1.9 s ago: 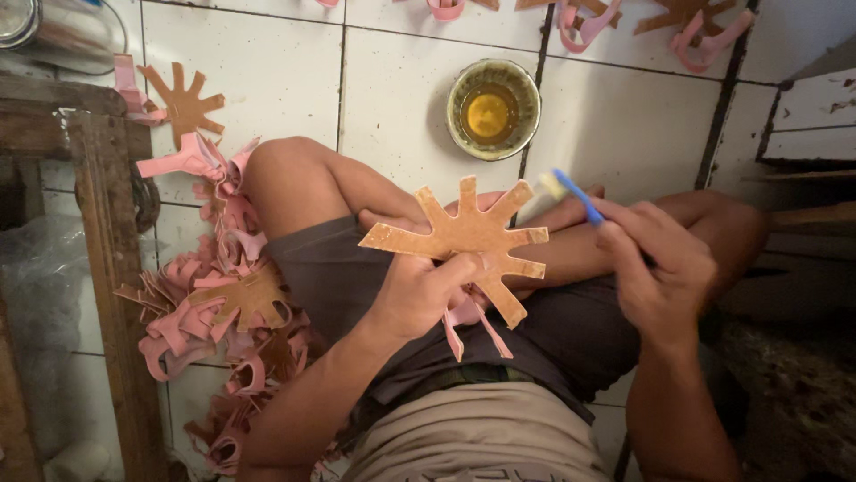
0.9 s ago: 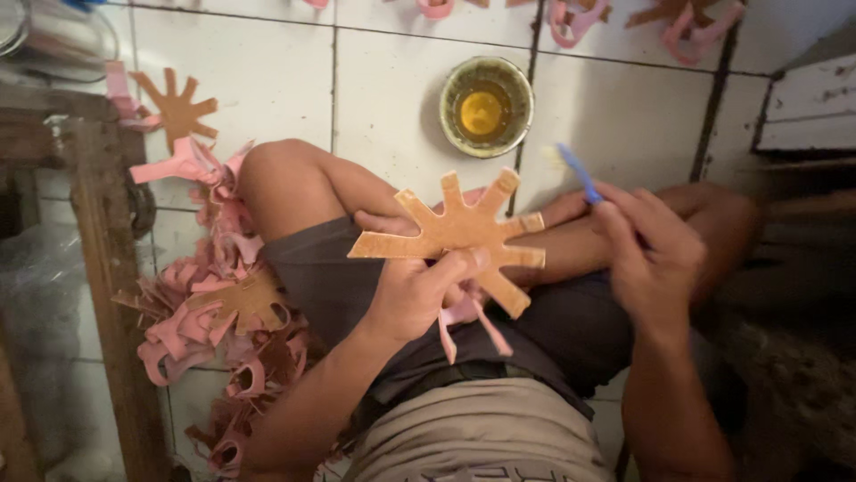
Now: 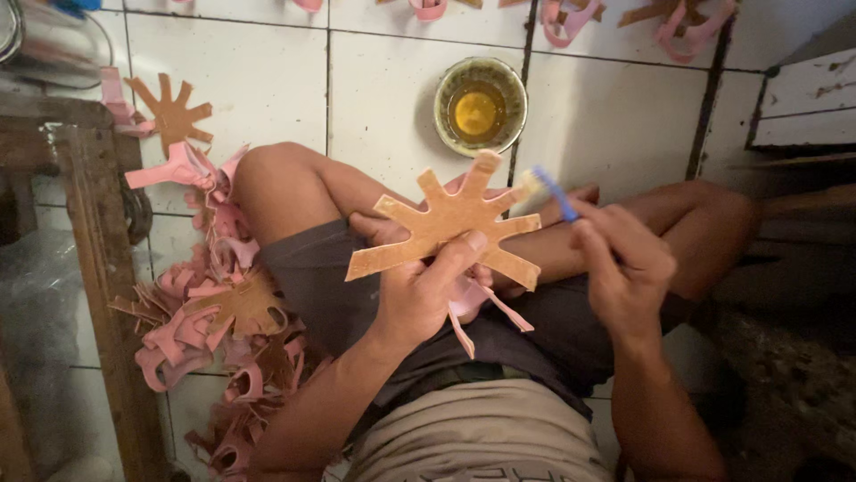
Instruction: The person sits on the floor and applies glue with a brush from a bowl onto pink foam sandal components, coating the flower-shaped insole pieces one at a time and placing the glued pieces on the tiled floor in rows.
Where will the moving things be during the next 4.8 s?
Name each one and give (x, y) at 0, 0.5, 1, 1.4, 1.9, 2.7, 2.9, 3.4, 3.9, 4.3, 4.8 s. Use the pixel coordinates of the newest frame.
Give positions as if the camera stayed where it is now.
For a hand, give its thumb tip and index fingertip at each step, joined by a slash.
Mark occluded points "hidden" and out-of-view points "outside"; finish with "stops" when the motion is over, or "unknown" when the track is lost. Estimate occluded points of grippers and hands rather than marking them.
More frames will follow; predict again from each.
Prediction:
blue toothbrush: (556, 195) (574, 213) (556, 198) (584, 203) (499, 116) (537, 194) (559, 198) (573, 158) (547, 208) (575, 210) (600, 182)
pink and tan flower-shaped sandal piece: (452, 222) (438, 209) (449, 216) (438, 216) (414, 260) (425, 207) (421, 205) (434, 206) (419, 198) (415, 197) (402, 193)
left hand: (473, 244)/(476, 199) (457, 218)/(464, 185) (464, 226)/(468, 179) (455, 224)/(455, 185) (426, 240)/(436, 213) (461, 221)/(477, 236) (459, 223)/(477, 224) (454, 226)/(476, 221) (434, 206)/(470, 200) (432, 207)/(471, 207) (465, 232)/(462, 216)
right hand: (589, 227)/(586, 206) (596, 234)/(590, 214) (587, 228)/(582, 209) (601, 224)/(594, 204) (514, 125)/(515, 122) (560, 215)/(561, 191) (571, 215)/(571, 190) (599, 193)/(602, 175) (574, 234)/(566, 213) (585, 236)/(576, 215) (615, 217)/(605, 197)

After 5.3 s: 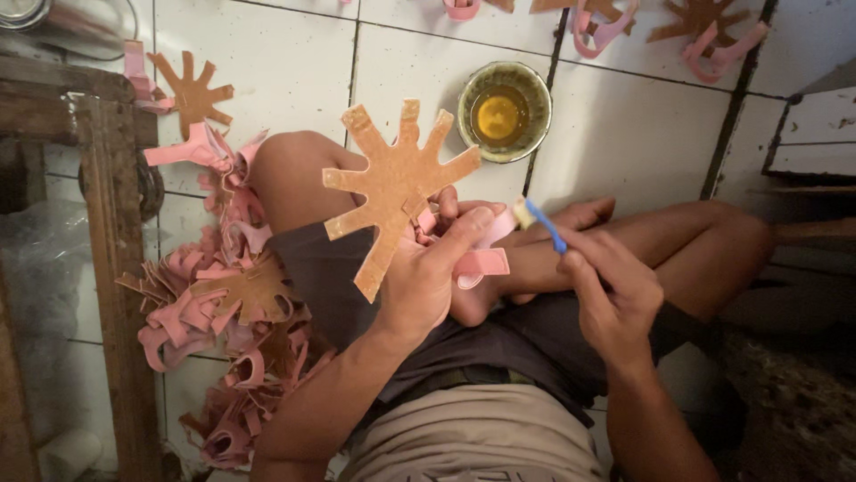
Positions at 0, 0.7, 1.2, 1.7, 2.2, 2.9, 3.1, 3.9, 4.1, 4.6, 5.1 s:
blue toothbrush: (547, 226) (643, 169) (613, 175) (600, 178) (574, 163) (590, 103) (588, 101) (585, 107) stops
pink and tan flower-shaped sandal piece: (399, 181) (376, 124) outside outside outside hidden hidden hidden hidden hidden hidden
pink and tan flower-shaped sandal piece: (201, 149) (201, 149) (201, 149) (201, 149) (201, 149) (201, 149) (201, 149) (210, 146) (187, 139) (170, 141) (152, 142)
left hand: (475, 216)/(454, 218) (399, 152)/(417, 154) outside outside outside (183, 203)/(199, 212) (191, 202)/(196, 198) (257, 147)/(263, 135) (244, 140)/(233, 133) (259, 182)/(256, 155) (171, 145)/(171, 156)
right hand: (574, 250)/(572, 229) (649, 186)/(635, 180) (618, 196)/(607, 195) (605, 200)/(601, 192) (586, 183)/(579, 179) (590, 130)/(578, 126) (590, 127)/(577, 125) (588, 133)/(577, 130) stops

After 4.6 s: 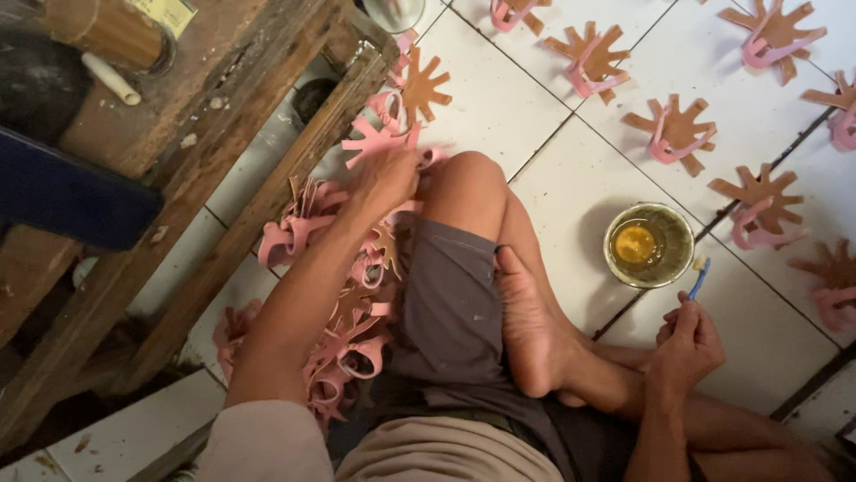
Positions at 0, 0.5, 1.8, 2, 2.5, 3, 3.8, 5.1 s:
blue toothbrush: (698, 281) (699, 283) (557, 179) (554, 171) (697, 212) (642, 272) (655, 310) outside
pink and tan flower-shaped sandal piece: (379, 141) hidden (427, 144) (461, 181) (549, 198) (572, 227) (546, 344) (538, 328)
pink and tan flower-shaped sandal piece: (376, 106) (366, 100) (380, 166) (398, 192) (373, 156) (341, 223) stops
left hand: (407, 172)/(419, 153) (376, 110)/(368, 116) (375, 182)/(364, 158) (373, 208)/(369, 180) (352, 169)/(351, 162) (497, 232)/(498, 206) (526, 291)/(553, 295) (527, 322)/(539, 304)
right hand: (690, 304)/(679, 296) (690, 306)/(679, 297) (521, 183)/(537, 160) (523, 184)/(529, 158) (639, 192)/(636, 202) (589, 249)/(598, 242) (589, 311)/(584, 307) (852, 462)/(803, 448)

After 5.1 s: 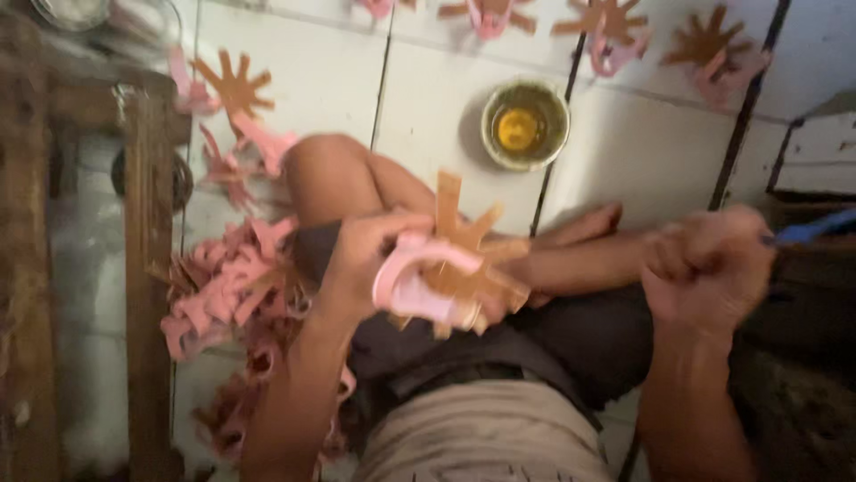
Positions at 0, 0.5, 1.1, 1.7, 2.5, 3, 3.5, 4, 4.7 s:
blue toothbrush: (802, 233) (663, 223) (768, 209) (629, 231) (534, 134) (721, 167) (591, 225) (589, 210) (568, 219)
pink and tan flower-shaped sandal piece: (457, 265) (509, 273) (489, 286) (515, 243) (472, 236) (422, 209) (509, 333) (502, 312) (509, 323)
left hand: (444, 266)/(447, 243) (489, 292)/(504, 255) (468, 269)/(481, 257) (484, 239)/(487, 187) (445, 247)/(453, 210) (422, 218)/(416, 194) (511, 285)/(531, 260) (503, 248)/(513, 205) (510, 277)/(526, 211)
right hand: (768, 221)/(725, 233) (586, 245)/(587, 221) (693, 222)/(665, 240) (557, 236)/(554, 232) (545, 143)/(548, 142) (730, 208)/(733, 188) (556, 249)/(556, 243) (603, 245)/(598, 213) (591, 244)/(593, 219)

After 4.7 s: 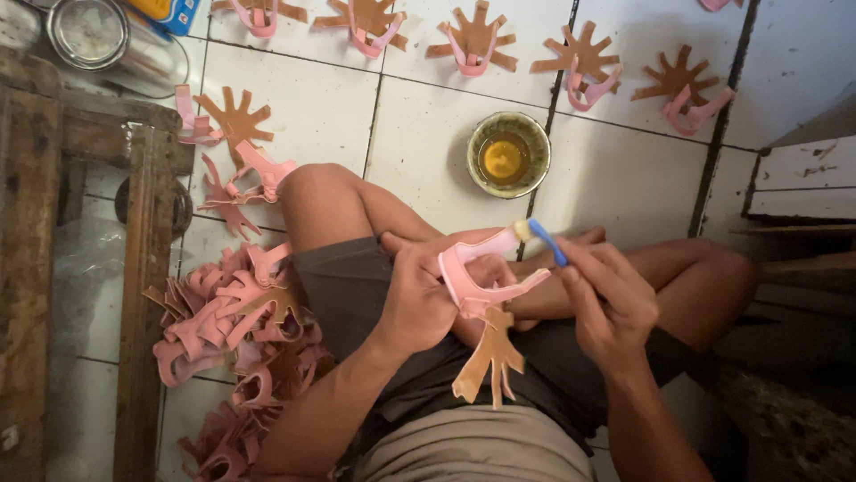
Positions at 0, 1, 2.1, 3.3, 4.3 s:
blue toothbrush: (547, 241) (629, 233) (557, 242) (573, 230) (579, 240)
pink and tan flower-shaped sandal piece: (491, 341) (508, 283) (497, 297) (512, 299) (487, 285)
left hand: (492, 297)/(505, 233) (485, 301)/(492, 271) (478, 311)/(498, 271) (484, 315)/(511, 278) (494, 297)/(505, 276)
right hand: (571, 265)/(571, 241) (645, 255)/(616, 232) (587, 274)/(584, 245) (595, 265)/(589, 244) (595, 270)/(586, 246)

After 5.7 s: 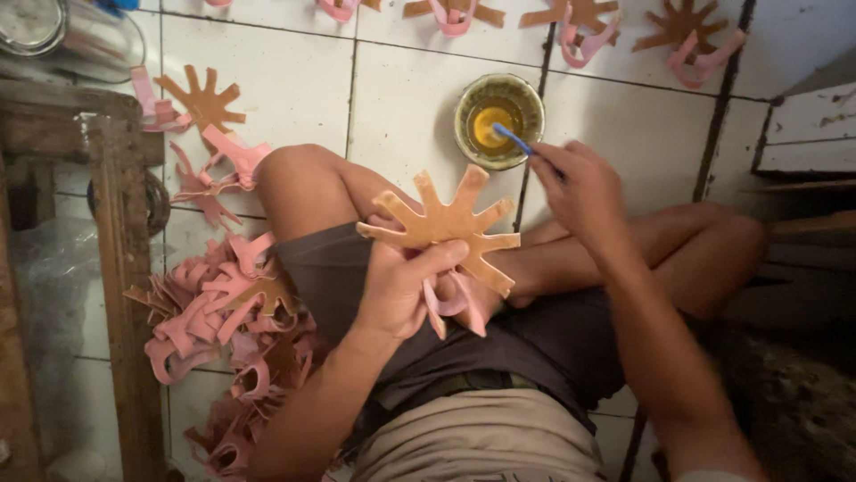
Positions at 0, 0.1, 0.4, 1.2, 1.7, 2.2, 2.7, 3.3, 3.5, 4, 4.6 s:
blue toothbrush: (518, 142) (496, 129) (523, 139) (654, 181) (544, 218) (550, 216) (581, 221) (581, 191) (619, 198) (562, 186) (575, 219)
pink and tan flower-shaped sandal piece: (445, 232) (445, 231) (429, 230) (469, 274) (468, 251) (468, 251) (453, 236) (454, 241) (452, 228) (454, 240) (447, 220)
left hand: (456, 248)/(456, 237) (458, 249)/(454, 231) (445, 246)/(447, 231) (493, 279)/(503, 233) (481, 264)/(493, 236) (486, 267)/(499, 248) (475, 247)/(482, 227) (476, 249)/(480, 212) (481, 244)/(484, 215) (482, 253)/(492, 235) (474, 233)/(485, 218)
right hand: (536, 163)/(535, 148) (512, 143)/(513, 136) (545, 160)/(546, 152) (658, 204)/(645, 182) (569, 241)/(568, 213) (576, 233)/(579, 207) (607, 245)/(604, 225) (604, 219)/(601, 202) (631, 232)/(627, 208) (591, 215)/(593, 191) (589, 244)/(587, 222)

